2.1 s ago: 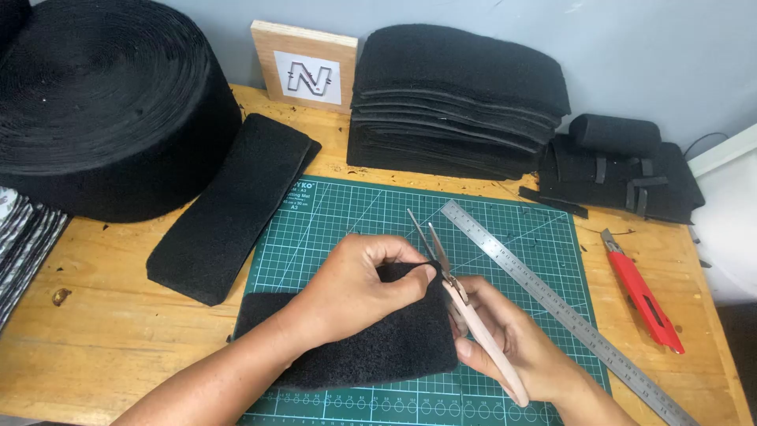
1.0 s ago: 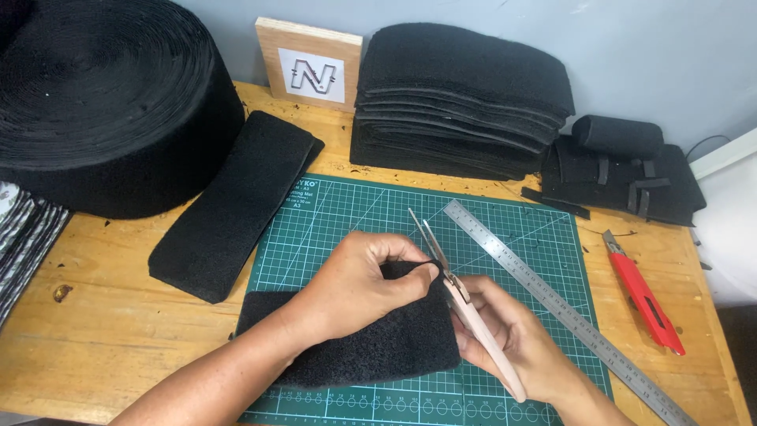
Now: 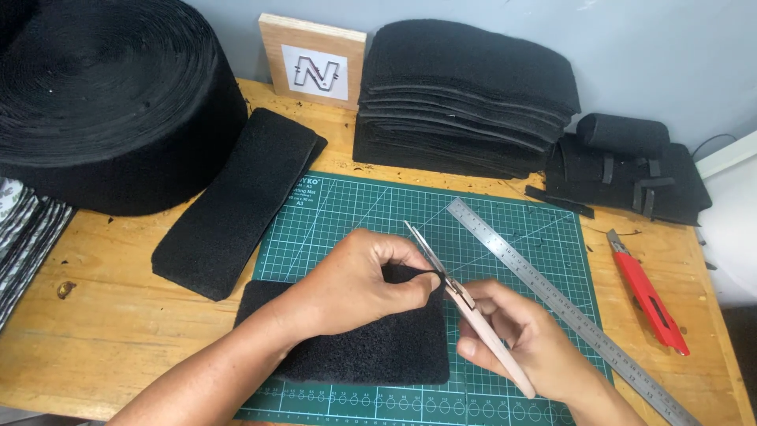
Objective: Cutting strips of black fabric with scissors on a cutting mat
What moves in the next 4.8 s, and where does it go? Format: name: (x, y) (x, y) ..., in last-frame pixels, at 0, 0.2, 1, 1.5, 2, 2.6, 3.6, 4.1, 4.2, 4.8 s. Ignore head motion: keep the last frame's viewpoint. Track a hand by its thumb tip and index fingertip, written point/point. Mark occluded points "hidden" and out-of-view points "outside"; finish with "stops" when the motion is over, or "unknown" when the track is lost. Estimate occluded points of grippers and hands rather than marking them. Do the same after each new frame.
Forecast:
left hand: (434, 282)/(441, 285) (435, 283)/(441, 286) (434, 287)/(439, 293) (433, 289)/(438, 296) (432, 281)/(398, 292) (442, 269)/(441, 286) (436, 277)/(435, 291) (434, 283)/(440, 290) stops

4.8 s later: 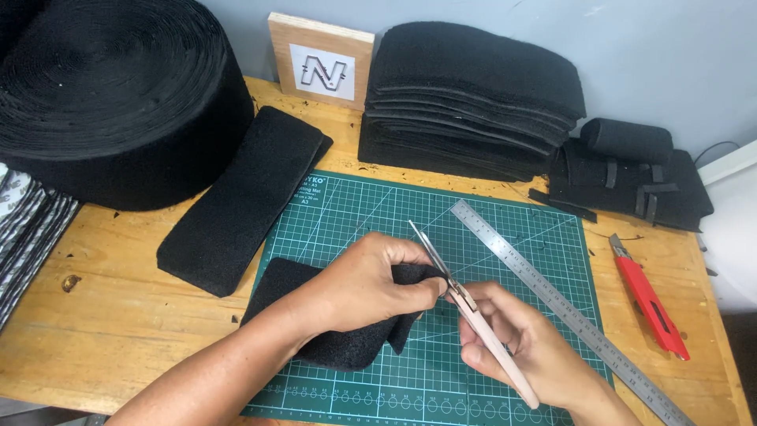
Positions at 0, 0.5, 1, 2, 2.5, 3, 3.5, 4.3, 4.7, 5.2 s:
pink-handled scissors: (470, 311) (513, 260) (510, 273) (480, 307) (477, 306) (476, 306) (475, 311) (475, 311) (474, 305) (491, 289)
black fabric strip: (347, 331) (361, 316) (380, 321) (375, 332) (371, 331) (369, 331) (366, 332) stops
left hand: (440, 286)/(447, 293) (445, 264)/(449, 267) (448, 261)/(450, 264) (452, 276)/(453, 285) (450, 275)/(444, 292) (449, 277)/(449, 289) (449, 281)/(457, 285) (448, 283)/(451, 288) stops
right hand: (460, 355)/(449, 301) (490, 297)/(485, 259) (478, 314)/(479, 268) (465, 354)/(456, 292) (461, 351)/(455, 300) (458, 349)/(453, 299) (460, 357)/(454, 302) (460, 353)/(454, 303) (459, 349)/(456, 310) (482, 353)/(461, 280)

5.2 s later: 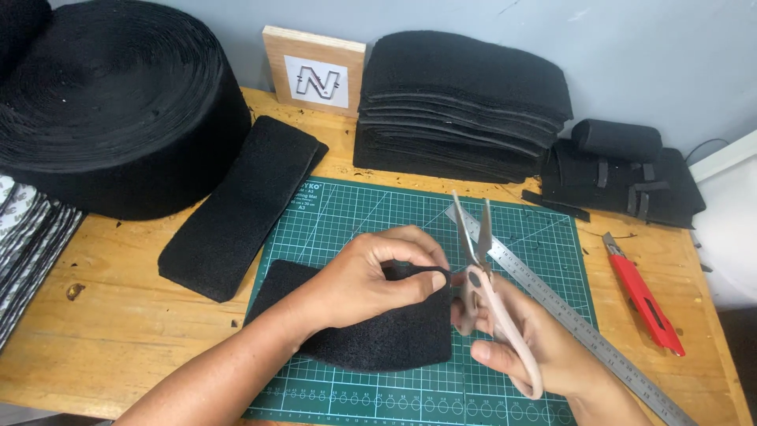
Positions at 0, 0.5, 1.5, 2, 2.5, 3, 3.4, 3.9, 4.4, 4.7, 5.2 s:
pink-handled scissors: (484, 288) (458, 266) (461, 272) (475, 292) (481, 297) (471, 309) (468, 308) (468, 311) (466, 311) stops
black fabric strip: (360, 327) (361, 336) (366, 332) (363, 346) (366, 332) (362, 334) (359, 334) (356, 334) stops
left hand: (442, 280)/(441, 285) (451, 293)/(457, 294) (447, 279)/(447, 286) (458, 309)/(466, 307) (441, 271)/(439, 281) (441, 275)/(444, 285) (440, 279)/(446, 284) (438, 280)/(446, 285) stops
right hand: (475, 350)/(455, 279) (468, 308)/(483, 248) (499, 321)/(465, 294) (496, 343)/(450, 305) (491, 352)/(452, 291) (481, 362)/(446, 296) (470, 360)/(447, 294) (469, 362)/(447, 299) (463, 360)/(446, 300) (459, 354)/(448, 306) (455, 352)/(447, 306)

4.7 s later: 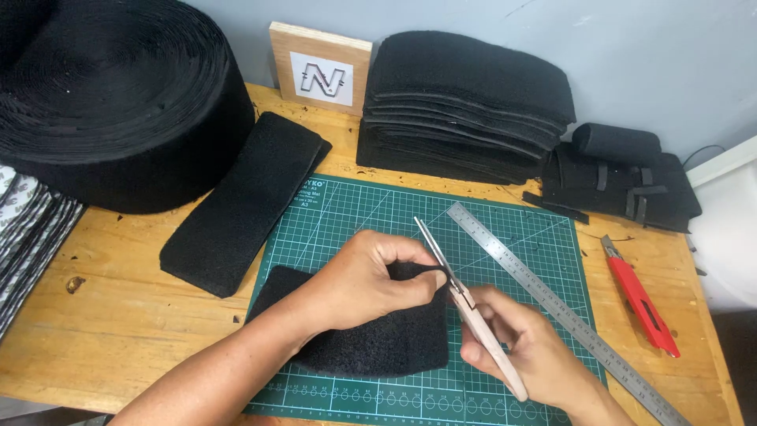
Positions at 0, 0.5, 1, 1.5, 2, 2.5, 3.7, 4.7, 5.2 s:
pink-handled scissors: (467, 306) (465, 306) (495, 282) (520, 265) (542, 251) (564, 242) (562, 245) (488, 282) (479, 304)
black fabric strip: (356, 329) (356, 329) (362, 326) (382, 319) (399, 309) (408, 317) (411, 326) (370, 312) (368, 316)
left hand: (440, 279)/(450, 284) (440, 280)/(446, 287) (445, 276)/(447, 279) (449, 276)/(459, 246) (438, 252)/(443, 245) (436, 251)/(437, 242) (439, 256)/(443, 242) (441, 254)/(440, 253) (449, 280)/(443, 268)
right hand: (461, 351)/(450, 304) (456, 350)/(448, 305) (476, 325)/(464, 281) (474, 309)/(482, 266) (492, 288)/(509, 247) (509, 277)/(530, 238) (508, 278)/(530, 237) (473, 335)/(465, 283) (478, 357)/(458, 303)

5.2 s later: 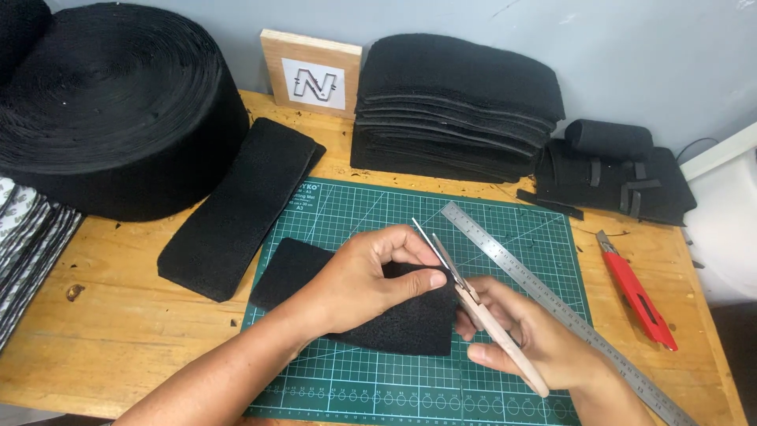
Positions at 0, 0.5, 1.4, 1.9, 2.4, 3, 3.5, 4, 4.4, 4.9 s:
pink-handled scissors: (472, 303) (470, 303) (467, 296) (527, 246) (540, 243) (541, 238) (538, 236) (523, 232) stops
black fabric strip: (362, 317) (362, 316) (361, 315) (394, 319) (414, 329) (436, 330) (428, 322) (398, 274) (398, 271) (408, 291)
left hand: (441, 279)/(434, 268) (441, 282)/(430, 270) (438, 278)/(427, 268) (424, 238)/(411, 239) (445, 276)/(448, 263) (445, 277)/(452, 255) (434, 253)/(434, 263) (390, 202)/(394, 206) (390, 200)/(394, 204) (409, 215)/(414, 212)
right hand: (471, 356)/(452, 302) (466, 351)/(451, 299) (458, 332)/(451, 296) (481, 293)/(490, 246) (491, 283)/(510, 234) (495, 274)/(515, 232) (487, 273)/(507, 232) (494, 265)/(507, 222) stops

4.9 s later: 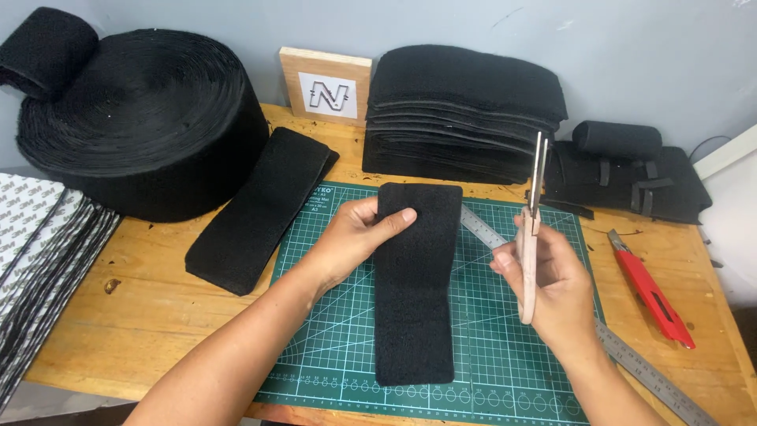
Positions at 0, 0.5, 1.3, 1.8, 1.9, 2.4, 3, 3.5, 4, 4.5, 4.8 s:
pink-handled scissors: (530, 227) (534, 231) (498, 258) (486, 277) (485, 280) (479, 286) stops
black fabric strip: (415, 285) (434, 327) (417, 339) (395, 331) (394, 330) (395, 327) stops
left hand: (415, 212)/(421, 210) (452, 271)/(455, 258) (458, 276)/(463, 263) (450, 266)/(449, 259) (449, 264)/(447, 257) (446, 260)/(441, 253) (447, 261)/(446, 254) (447, 261)/(445, 255) (447, 261)/(446, 256) (444, 259)/(441, 255) (444, 261)/(440, 259)
right hand: (499, 260)/(516, 221) (490, 269)/(506, 230) (465, 296)/(477, 253) (477, 319)/(468, 279) (479, 325)/(466, 279) (473, 330)/(459, 285) stops

